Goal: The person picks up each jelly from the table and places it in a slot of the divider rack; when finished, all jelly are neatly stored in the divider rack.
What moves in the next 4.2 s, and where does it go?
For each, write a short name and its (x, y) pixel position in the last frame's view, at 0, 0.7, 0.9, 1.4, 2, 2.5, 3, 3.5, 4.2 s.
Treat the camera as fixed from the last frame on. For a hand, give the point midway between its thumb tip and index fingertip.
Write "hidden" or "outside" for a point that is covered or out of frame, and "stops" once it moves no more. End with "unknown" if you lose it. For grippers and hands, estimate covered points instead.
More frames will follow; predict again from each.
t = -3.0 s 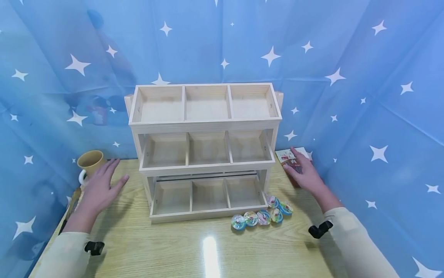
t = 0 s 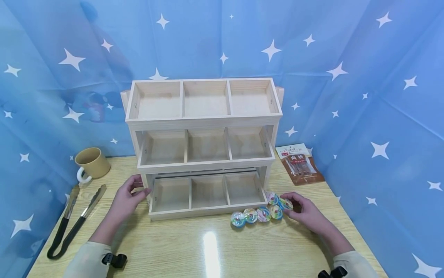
yellow-lidded jelly cup: (286, 204) (289, 200) (291, 198) (281, 192) (244, 192) (219, 194) (192, 195) (174, 196) (164, 198)
right hand: (287, 204) (292, 198) (293, 197) (283, 191) (246, 195) (221, 197) (195, 199) (175, 198) (165, 202)

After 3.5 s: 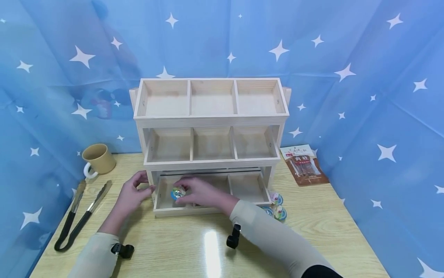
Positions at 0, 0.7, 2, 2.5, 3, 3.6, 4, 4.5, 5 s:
yellow-lidded jelly cup: (178, 193) (168, 195) stops
right hand: (179, 195) (170, 199) (182, 194) (227, 199) (267, 203) (282, 213) stops

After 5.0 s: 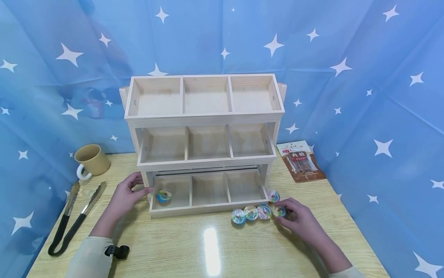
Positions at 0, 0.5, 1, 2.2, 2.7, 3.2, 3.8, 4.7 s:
yellow-lidded jelly cup: (279, 210) (275, 203) (249, 197) (195, 191) (182, 190) (179, 192) stops
right hand: (281, 213) (277, 205) (251, 200) (199, 193) (184, 193) (182, 195) (182, 198) (190, 194)

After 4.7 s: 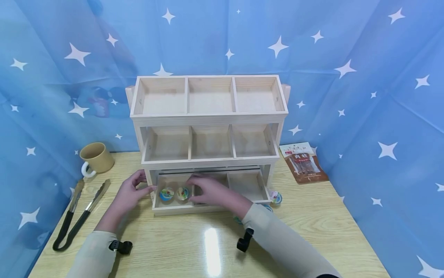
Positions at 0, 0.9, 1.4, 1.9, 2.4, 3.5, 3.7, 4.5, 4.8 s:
pink-lidded jelly cup: (276, 198) (276, 198) (276, 198) (276, 197) (280, 195) (246, 189) (238, 189) (212, 190) (207, 190)
right hand: (192, 193) (260, 198) (278, 196) (277, 197) (282, 195) (248, 191) (240, 191) (214, 192) (208, 192)

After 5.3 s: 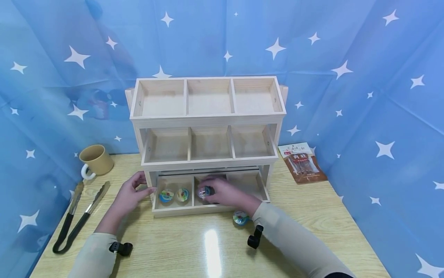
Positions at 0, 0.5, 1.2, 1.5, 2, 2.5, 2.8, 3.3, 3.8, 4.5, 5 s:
pink-lidded jelly cup: (265, 212) (265, 212) (265, 212) (265, 212) (265, 212) (265, 212) (265, 212) (265, 212) (267, 214) (272, 209) (256, 198)
right hand: (206, 194) (205, 195) (206, 194) (207, 193) (231, 192) (264, 204) (273, 210) (273, 214) (268, 215) (276, 211) (259, 201)

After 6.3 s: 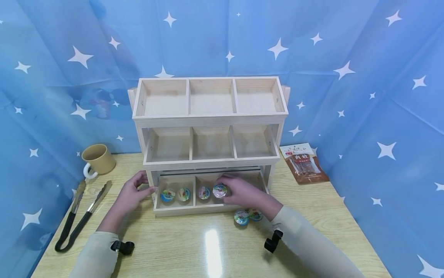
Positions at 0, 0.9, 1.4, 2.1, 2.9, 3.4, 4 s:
right hand: (224, 193) (221, 194) (222, 194) (225, 191) (259, 209) (261, 215) (259, 217)

